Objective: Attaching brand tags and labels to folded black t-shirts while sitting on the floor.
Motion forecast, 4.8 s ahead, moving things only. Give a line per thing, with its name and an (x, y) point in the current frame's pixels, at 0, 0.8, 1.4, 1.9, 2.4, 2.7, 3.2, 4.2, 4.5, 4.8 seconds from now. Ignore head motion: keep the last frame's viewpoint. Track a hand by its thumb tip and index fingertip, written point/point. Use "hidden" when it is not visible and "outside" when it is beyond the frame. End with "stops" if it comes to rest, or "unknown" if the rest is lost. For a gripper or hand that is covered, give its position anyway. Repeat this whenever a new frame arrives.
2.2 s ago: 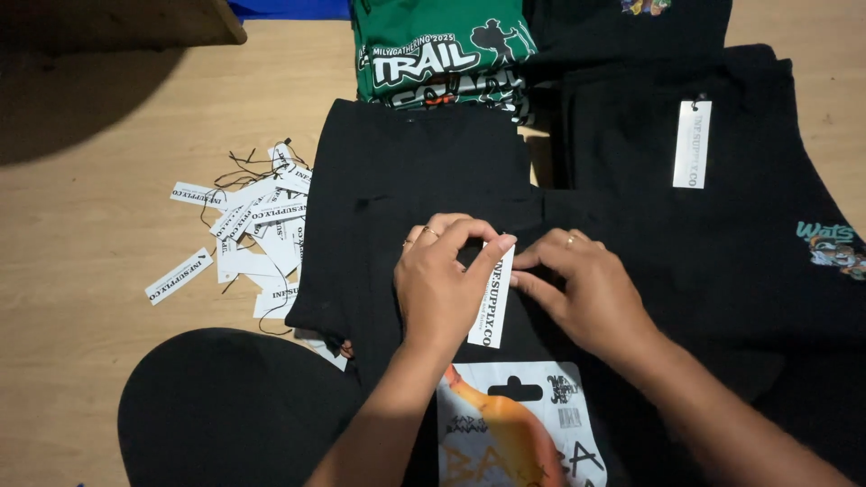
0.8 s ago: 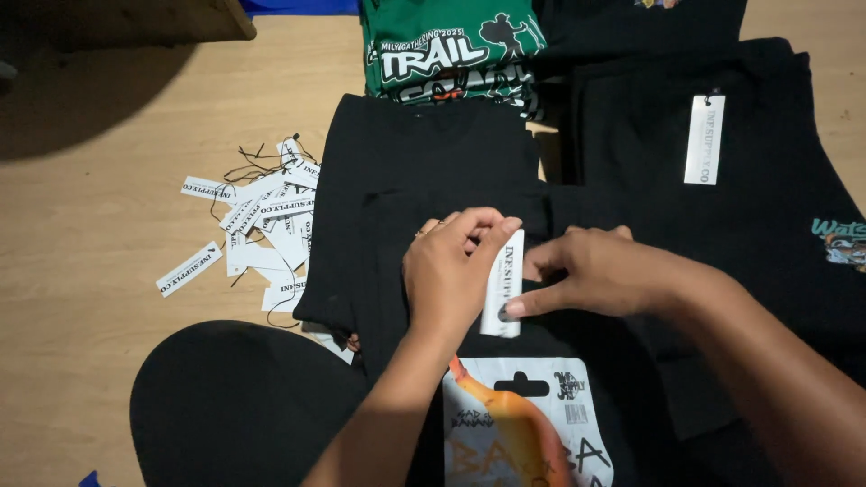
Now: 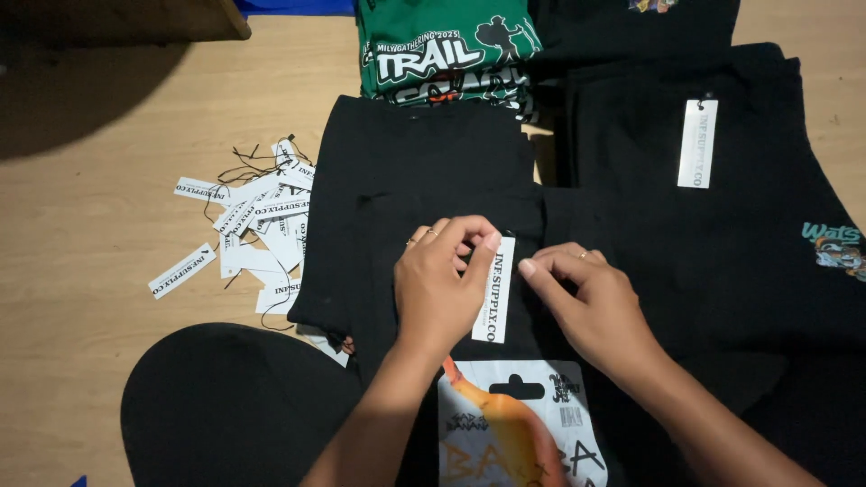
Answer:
left hand: (496, 240)/(493, 240) (505, 229)/(497, 231) (502, 226)/(490, 226) (496, 272)/(512, 259) (498, 273)/(509, 263) (499, 275)/(508, 264) (498, 274)/(508, 263) (497, 274)/(509, 255) (495, 271)/(508, 230) (498, 269)/(501, 223)
right hand: (521, 271)/(523, 285) (522, 266)/(518, 264) (514, 305)/(515, 285) (510, 292)/(501, 299) (506, 296)/(514, 295) (528, 307)/(532, 302) (518, 306)/(513, 286) (515, 303)/(523, 313) (525, 278)/(525, 260) (523, 270)/(520, 227)

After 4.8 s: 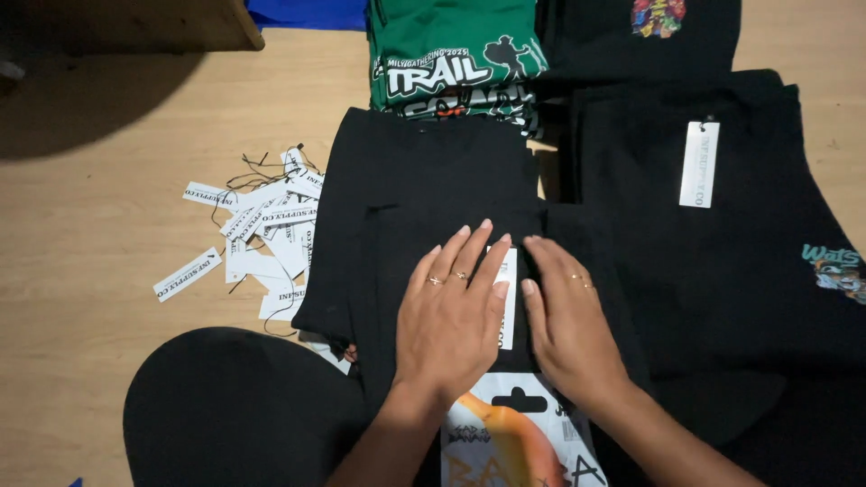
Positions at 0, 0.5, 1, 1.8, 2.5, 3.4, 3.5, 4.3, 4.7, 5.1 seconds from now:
white brand hang tag: (506, 298) (506, 298) (510, 304) (472, 268) (476, 269) (473, 255) stops
black t-shirt with banana print: (506, 368) (506, 368) (503, 370) (469, 335) (465, 342) stops
left hand: (504, 283)/(507, 238) (417, 252)/(388, 214) (413, 237)/(378, 226) (362, 212)/(326, 190) (487, 315)/(470, 240) (466, 290)/(467, 232) (468, 290)/(468, 233) (462, 292)/(466, 235) (460, 289)/(467, 236) (467, 294)/(467, 238)
right hand: (528, 285)/(526, 242) (578, 250)/(595, 218) (567, 245)/(597, 221) (545, 216)/(565, 206) (505, 287)/(493, 238) (480, 283)/(480, 250) (475, 278)/(478, 243) (474, 276)/(470, 262) (474, 288)/(460, 272) (495, 272)/(507, 219)

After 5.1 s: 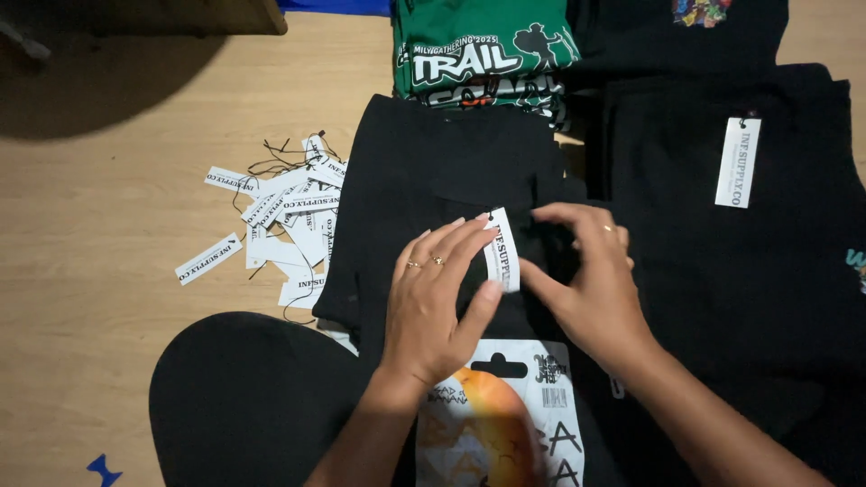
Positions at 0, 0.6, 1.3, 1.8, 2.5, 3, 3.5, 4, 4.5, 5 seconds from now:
left hand: (497, 287)/(497, 230) (445, 233)/(459, 184) (435, 290)/(401, 243) (448, 305)/(404, 255) (387, 273)/(362, 265) (382, 252)/(357, 264) (424, 201)/(380, 147) (444, 211)/(428, 182) (481, 232)/(450, 199) (481, 231)/(448, 201)
right hand: (521, 266)/(537, 213) (534, 211)/(550, 171) (550, 298)/(567, 255) (557, 320)/(580, 272) (599, 280)/(615, 261) (567, 242)/(592, 240) (545, 220)/(559, 171) (504, 256)/(512, 198) (535, 256)/(511, 213) (527, 259)/(505, 215)

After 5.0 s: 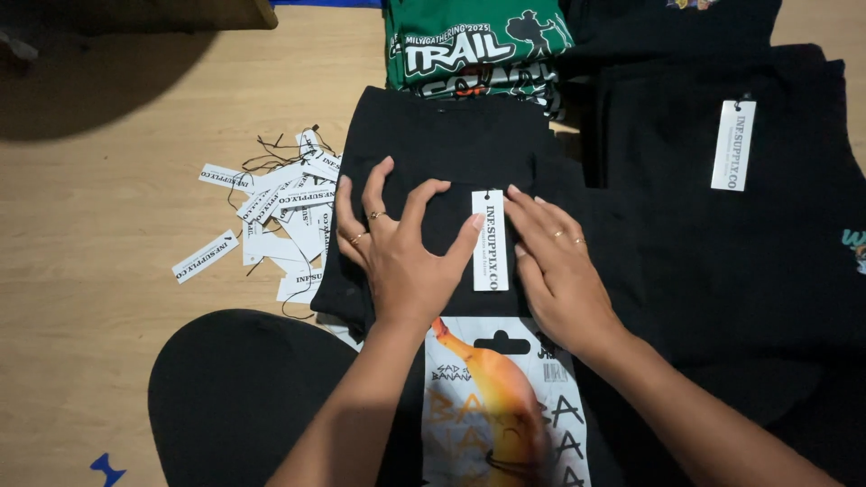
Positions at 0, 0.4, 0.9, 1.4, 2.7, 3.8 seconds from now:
white brand hang tag: (490, 241) (490, 237) (487, 239) (484, 238) (488, 245) (580, 178)
black t-shirt with banana print: (491, 313) (491, 313) (491, 313) (491, 313) (495, 316) (587, 259)
left hand: (477, 220)/(444, 191) (478, 219)/(447, 191) (477, 220)/(446, 191) (474, 220)/(444, 193) (395, 282)/(361, 295) (461, 237)/(434, 203)
right hand: (523, 248)/(501, 204) (527, 255)/(492, 209) (498, 243)/(499, 230) (490, 232)/(485, 229) (578, 283)/(589, 274) (695, 229)/(702, 215)

